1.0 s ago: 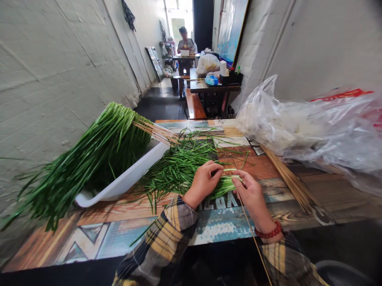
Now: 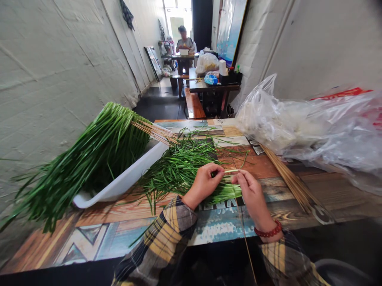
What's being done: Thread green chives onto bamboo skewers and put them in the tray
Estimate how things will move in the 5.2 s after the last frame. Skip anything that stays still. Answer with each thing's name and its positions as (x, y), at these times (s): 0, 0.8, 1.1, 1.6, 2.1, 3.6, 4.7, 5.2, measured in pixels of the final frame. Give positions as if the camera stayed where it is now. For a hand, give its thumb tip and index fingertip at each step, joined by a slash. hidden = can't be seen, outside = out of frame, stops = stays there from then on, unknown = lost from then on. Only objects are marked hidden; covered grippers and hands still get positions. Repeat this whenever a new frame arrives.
bamboo skewer threaded with green chives: (227, 192) (227, 195) (226, 194) (226, 194) (223, 199) (227, 189) stops
right hand: (239, 175)/(232, 176) (230, 179)/(230, 181) (234, 177)/(235, 182) (240, 174)/(238, 171) (232, 197)/(234, 196) (233, 181)/(229, 179) (232, 182)/(229, 176) (231, 183)/(232, 175)

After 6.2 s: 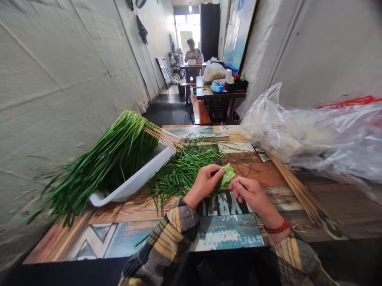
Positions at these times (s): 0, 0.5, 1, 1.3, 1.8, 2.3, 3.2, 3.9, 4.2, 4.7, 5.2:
bamboo skewer threaded with green chives: (226, 176) (230, 184) (230, 185) (230, 188) (229, 187) (316, 166) (211, 200) (221, 200) (217, 190) (220, 190) (221, 189)
left hand: (225, 171)/(224, 178) (232, 176)/(223, 187) (232, 177)/(226, 190) (229, 177)/(227, 184) (226, 176)/(227, 181) (207, 164)/(209, 171) (180, 173)/(182, 170) (221, 182)/(220, 184) (218, 173)/(218, 174) (220, 172)/(223, 175) (220, 173)/(223, 175)
right hand: (232, 183)/(230, 192) (236, 190)/(233, 198) (234, 188)/(232, 197) (245, 193)/(238, 199) (234, 177)/(233, 183) (381, 162)/(361, 165) (229, 189)/(226, 193) (231, 188)/(229, 194) (226, 175)/(222, 181) (227, 180)/(223, 179) (228, 179)/(223, 176)

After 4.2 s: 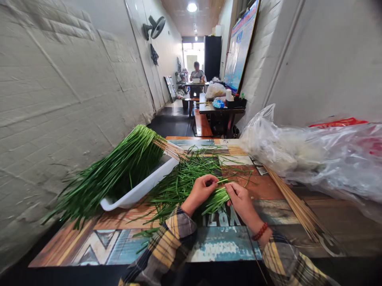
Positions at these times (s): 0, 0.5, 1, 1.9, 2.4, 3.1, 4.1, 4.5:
left hand: (218, 183)/(219, 184) (220, 182)/(223, 185) (221, 184)/(224, 186) (221, 184)/(225, 187) (221, 185)/(223, 188) (211, 178)/(216, 177) (217, 184)/(220, 187) (218, 185)/(220, 187)
right hand: (226, 186)/(223, 192) (227, 190)/(224, 190) (228, 189)/(223, 186) (228, 189)/(223, 188) (227, 190)/(226, 181) (226, 187)/(224, 187) stops

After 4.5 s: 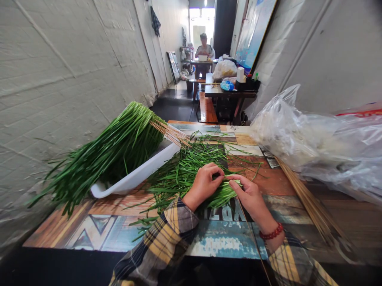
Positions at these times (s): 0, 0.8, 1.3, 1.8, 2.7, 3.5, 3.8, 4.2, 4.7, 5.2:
left hand: (223, 177)/(224, 179) (224, 177)/(225, 180) (222, 178)/(224, 180) (223, 179)/(225, 181) (223, 178)/(225, 181) (223, 178)/(225, 182) (224, 178)/(226, 182) (225, 178)/(227, 182) (226, 178)/(227, 183) (228, 182)/(229, 186)

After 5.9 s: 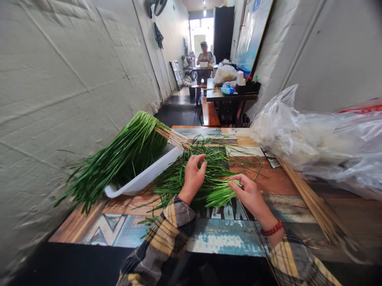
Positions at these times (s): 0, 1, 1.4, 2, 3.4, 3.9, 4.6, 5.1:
left hand: (205, 162)/(207, 157) (224, 163)/(227, 165) (226, 176)/(226, 178) (226, 177)/(228, 179) (227, 180)/(230, 183) (214, 168)/(218, 167) (212, 184)/(210, 185) (202, 168)/(210, 161)
right hand: (230, 182)/(229, 181) (231, 180)/(229, 179) (231, 182)/(227, 179) (231, 182)/(228, 180) (231, 182)/(232, 179) (231, 183)/(231, 182) (230, 191)/(230, 190) (230, 191)/(229, 191)

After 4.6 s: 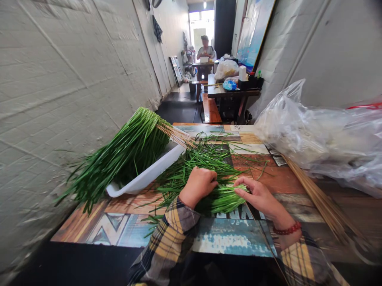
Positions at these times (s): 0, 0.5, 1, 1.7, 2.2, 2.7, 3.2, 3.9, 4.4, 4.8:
bamboo skewer threaded with green chives: (228, 198) (227, 199) (227, 198) (229, 190) (308, 182) (262, 202) (235, 214) (234, 214) (233, 203) (214, 197)
pile of loose green chives: (195, 166) (195, 166) (195, 166) (195, 166) (195, 166) (204, 167) (216, 157) (218, 160) (208, 160) (208, 160)
left hand: (216, 182)/(214, 184) (205, 166)/(214, 159) (212, 166)/(212, 167) (184, 168)/(187, 163) (182, 178)/(186, 174) (191, 190)/(193, 176) (202, 152)/(209, 148) (214, 173)/(219, 160) (223, 208)/(220, 202) (207, 177)/(209, 177)
right hand: (236, 190)/(235, 189) (235, 190)/(234, 190) (238, 190)/(237, 189) (255, 180)/(253, 177) (373, 178)/(364, 169) unknown

